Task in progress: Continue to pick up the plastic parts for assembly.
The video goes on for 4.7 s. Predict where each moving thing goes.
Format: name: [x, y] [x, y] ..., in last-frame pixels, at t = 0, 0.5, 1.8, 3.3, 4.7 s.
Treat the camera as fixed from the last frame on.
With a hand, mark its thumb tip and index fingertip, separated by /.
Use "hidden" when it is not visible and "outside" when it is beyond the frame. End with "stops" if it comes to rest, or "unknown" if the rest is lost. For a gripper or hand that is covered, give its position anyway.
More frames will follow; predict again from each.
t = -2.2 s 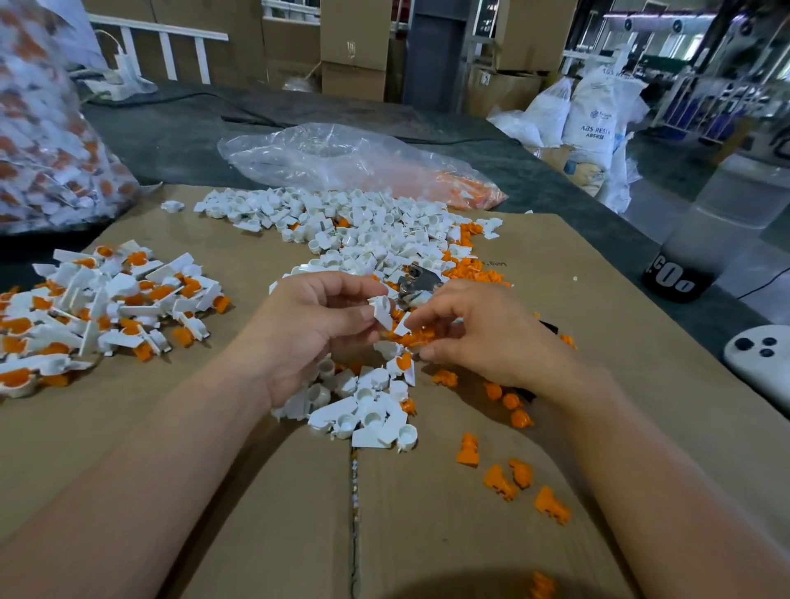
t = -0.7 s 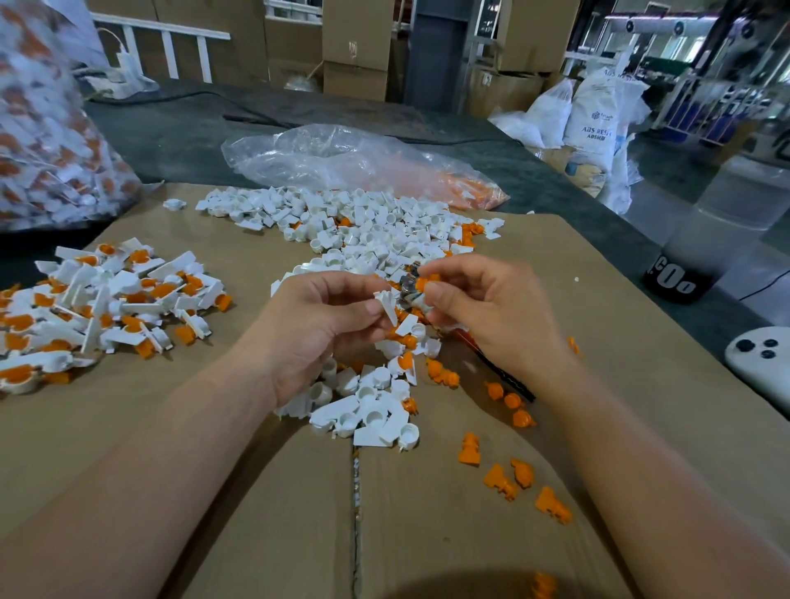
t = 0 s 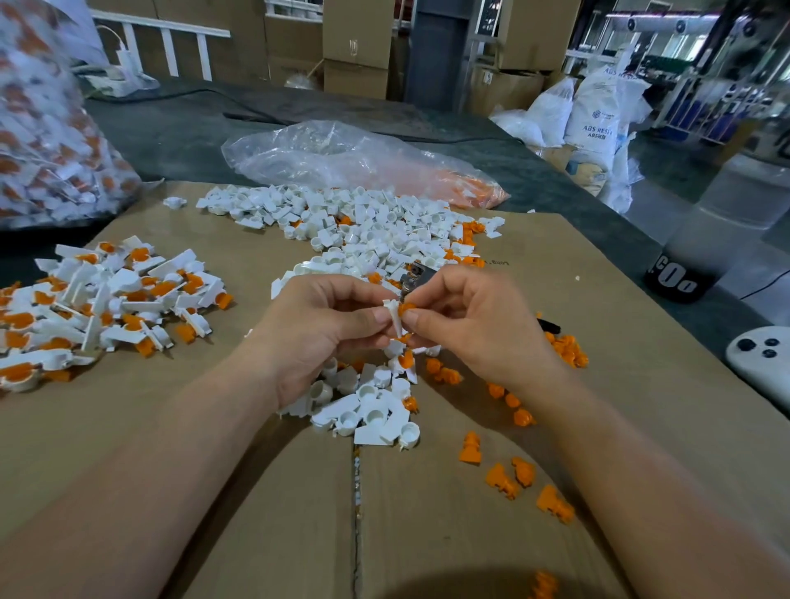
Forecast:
white plastic part: [393, 315] [394, 324] [395, 305] [379, 305] [375, 295]
orange plastic cap: [405, 310] [405, 314] [409, 313] [394, 314] [388, 301]
left hand: [390, 323]/[401, 306] [392, 326]/[406, 311] [404, 325]/[397, 315] [392, 326]/[385, 319] [387, 311]/[381, 301]
right hand: [398, 315]/[405, 310] [397, 318]/[403, 314] [393, 333]/[397, 296] [390, 326]/[381, 295] [461, 300]/[472, 272]

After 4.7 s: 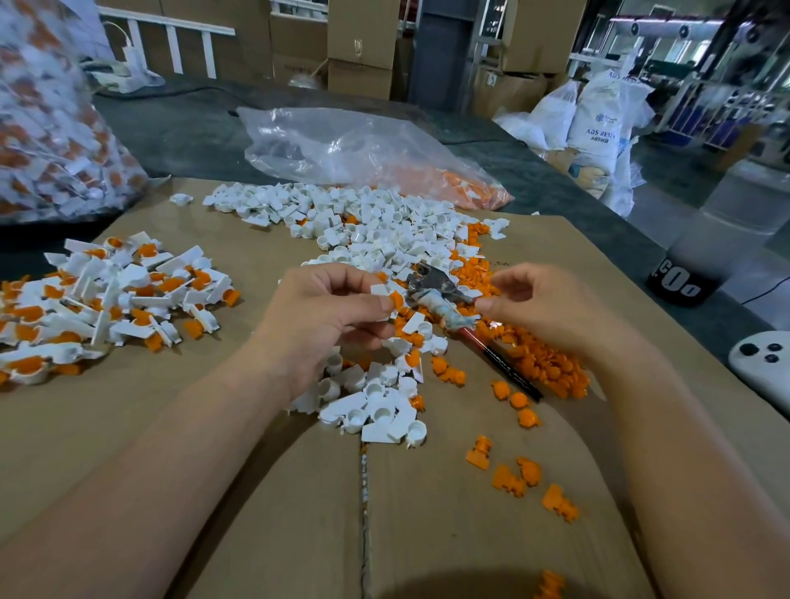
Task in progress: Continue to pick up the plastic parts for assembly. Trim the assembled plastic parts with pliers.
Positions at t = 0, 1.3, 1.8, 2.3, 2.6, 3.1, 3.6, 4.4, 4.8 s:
white plastic part: [384, 294] [380, 302] [372, 295] [347, 264] [348, 260] [344, 260] [339, 268] [310, 247] [239, 229]
orange plastic cap: [396, 300] [395, 309] [388, 300] [361, 259] [361, 256] [357, 259] [353, 265] [321, 238] [232, 223]
pliers with taped red and black handles: [454, 314] [462, 304] [469, 273] [427, 284] [428, 284] [416, 292] [411, 295] [447, 282] [450, 298]
left hand: [395, 310]/[389, 299] [392, 317]/[389, 311] [387, 308]/[383, 303] [366, 266]/[356, 259] [366, 264]/[356, 256] [361, 266]/[356, 259] [356, 273]/[350, 267] [329, 245]/[329, 253] [232, 221]/[264, 237]
right hand: [467, 300]/[479, 273] [485, 322]/[487, 293] [490, 299]/[487, 292] [445, 312]/[433, 275] [439, 314]/[431, 290] [432, 325]/[446, 324] [417, 316]/[435, 321] [434, 302]/[463, 270] [434, 322]/[473, 284]

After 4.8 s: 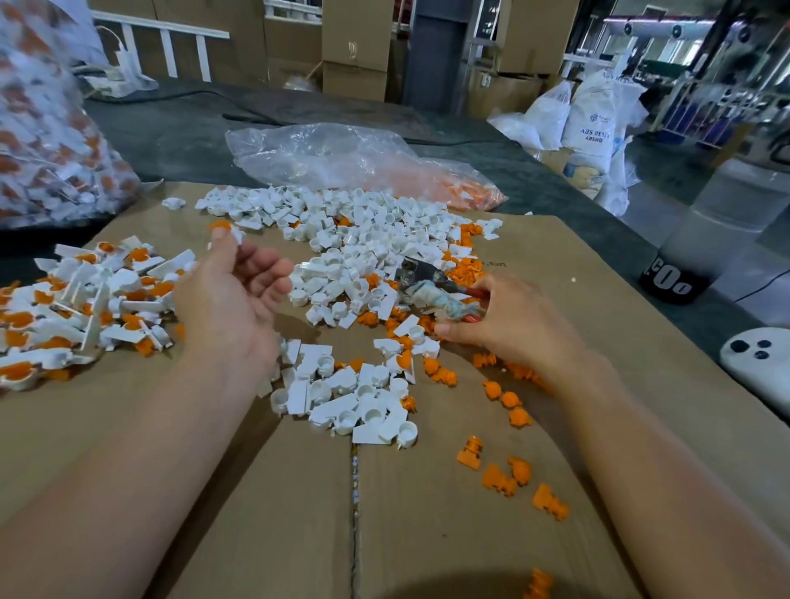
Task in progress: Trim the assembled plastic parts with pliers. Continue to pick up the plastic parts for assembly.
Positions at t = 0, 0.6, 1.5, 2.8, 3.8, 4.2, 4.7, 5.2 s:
white plastic part: [228, 233] [233, 257] [240, 292] stops
orange plastic cap: [221, 227] [233, 257] [250, 298] stops
pliers with taped red and black handles: [442, 299] [441, 307] [440, 313] [412, 283] stops
white plastic part: hidden hidden hidden [378, 352] [387, 315] [387, 310] [391, 312] [394, 312]
orange plastic cap: hidden hidden hidden hidden [419, 300] [409, 299] [401, 303] [401, 303]
left hand: [222, 225]/[254, 241] [262, 246]/[270, 245] [410, 358]/[414, 348] [387, 354]/[383, 346] [384, 317]/[393, 302] [381, 305]/[396, 303] [387, 300]/[398, 307] [392, 316]/[400, 310]
right hand: [426, 323]/[464, 285] [427, 329]/[465, 296] [421, 336]/[459, 294] [426, 358]/[432, 347] [413, 300]/[398, 278] [411, 297]/[410, 290] [401, 301]/[405, 301] [397, 301]/[405, 305]

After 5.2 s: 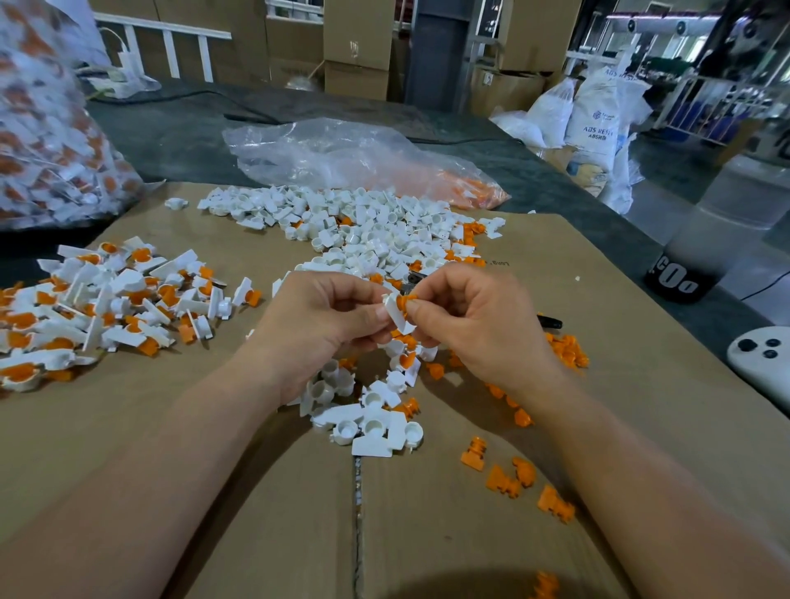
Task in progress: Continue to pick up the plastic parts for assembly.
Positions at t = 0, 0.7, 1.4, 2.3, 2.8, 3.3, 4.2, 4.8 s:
white plastic part: [396, 311] [394, 315] [390, 315] [378, 310] [380, 321] [380, 316] [374, 303] [375, 303]
orange plastic cap: [404, 303] [402, 306] [406, 312] [394, 311] [395, 319] [391, 312] [384, 301] [385, 300]
left hand: [394, 316]/[403, 309] [392, 317]/[403, 305] [394, 313]/[389, 309] [390, 319]/[384, 321] [391, 330]/[384, 329] [395, 328]/[386, 328] [387, 314]/[375, 310] [386, 311]/[380, 307]
right hand: [399, 300]/[408, 304] [399, 313]/[402, 312] [406, 326]/[389, 294] [389, 327]/[379, 294] [388, 334]/[381, 304] [390, 332]/[379, 300] [422, 300]/[424, 288] [444, 368]/[430, 345]

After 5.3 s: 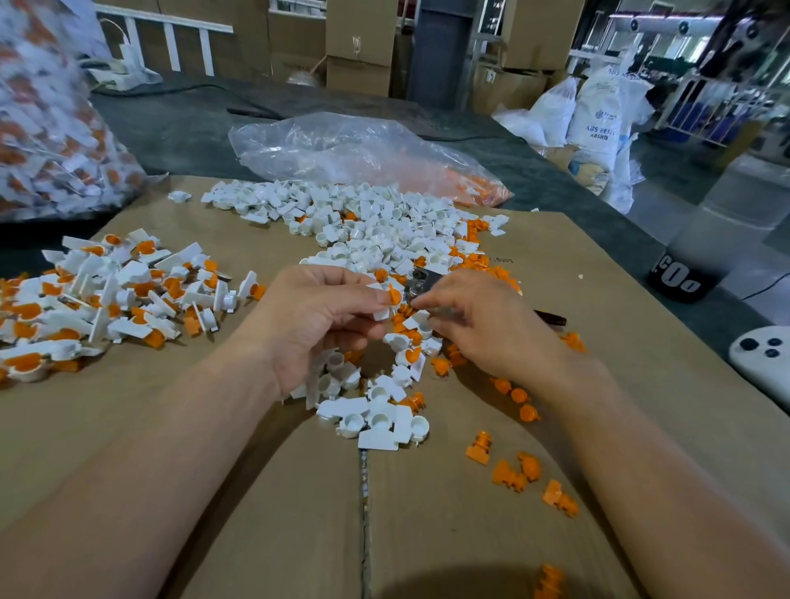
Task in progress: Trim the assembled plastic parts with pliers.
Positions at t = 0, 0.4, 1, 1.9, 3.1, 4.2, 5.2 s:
pliers with taped red and black handles: [426, 283] [426, 283] [452, 310] [455, 252] [401, 283] [426, 277] [448, 294]
white plastic part: [383, 298] [383, 297] [384, 297] [348, 270] [330, 255] [286, 236] hidden
orange plastic cap: [394, 296] [394, 296] [395, 294] [362, 269] [344, 255] [283, 225] hidden
left hand: [396, 308]/[387, 305] [395, 305]/[387, 301] [396, 305]/[389, 299] [359, 275]/[359, 272] [343, 257]/[345, 255] [289, 228]/[304, 240] [343, 274]/[346, 274]
right hand: [420, 310]/[401, 293] [431, 317]/[419, 305] [458, 360]/[478, 294] [482, 290]/[477, 263] [429, 322]/[438, 324] [418, 309]/[446, 270] [431, 329]/[468, 284]

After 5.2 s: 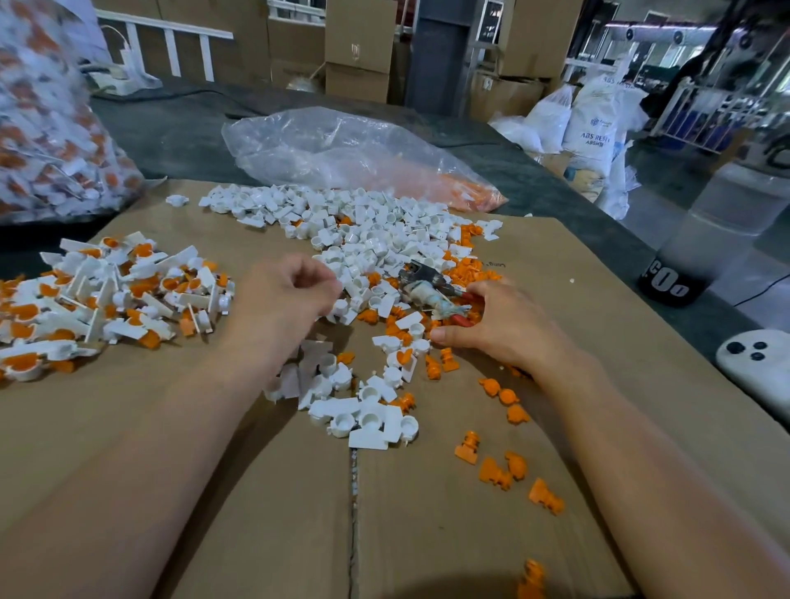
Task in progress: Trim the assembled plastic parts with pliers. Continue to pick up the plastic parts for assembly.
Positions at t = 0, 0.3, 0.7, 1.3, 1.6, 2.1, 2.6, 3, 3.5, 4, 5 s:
pliers with taped red and black handles: [436, 298] [433, 301] [414, 275] stops
white plastic part: hidden hidden [353, 328] [359, 289] [365, 299] [380, 300] [389, 306] [395, 315] [392, 329] [389, 319] [392, 303]
orange plastic cap: [448, 359] [448, 359] [448, 359] [446, 358] [439, 343] [419, 291] [398, 302] [403, 312] [400, 322] [398, 312] [404, 311]
left hand: [335, 278]/[338, 278] [355, 300]/[352, 283] [341, 305]/[352, 300] [361, 287]/[367, 268] [361, 298]/[363, 291] [382, 311]/[393, 284] [387, 312]/[396, 298] [392, 320]/[404, 307] [396, 331]/[406, 320] [391, 321]/[403, 303] [388, 309]/[395, 309]
right hand: [422, 332]/[460, 288] [417, 324]/[456, 285] [429, 302]/[450, 271] [435, 363]/[414, 335] [423, 350]/[420, 338] [404, 300]/[403, 282] [397, 310]/[399, 300] [399, 312]/[400, 308] [402, 322]/[394, 322] [395, 316]/[401, 306] [398, 323]/[389, 292]

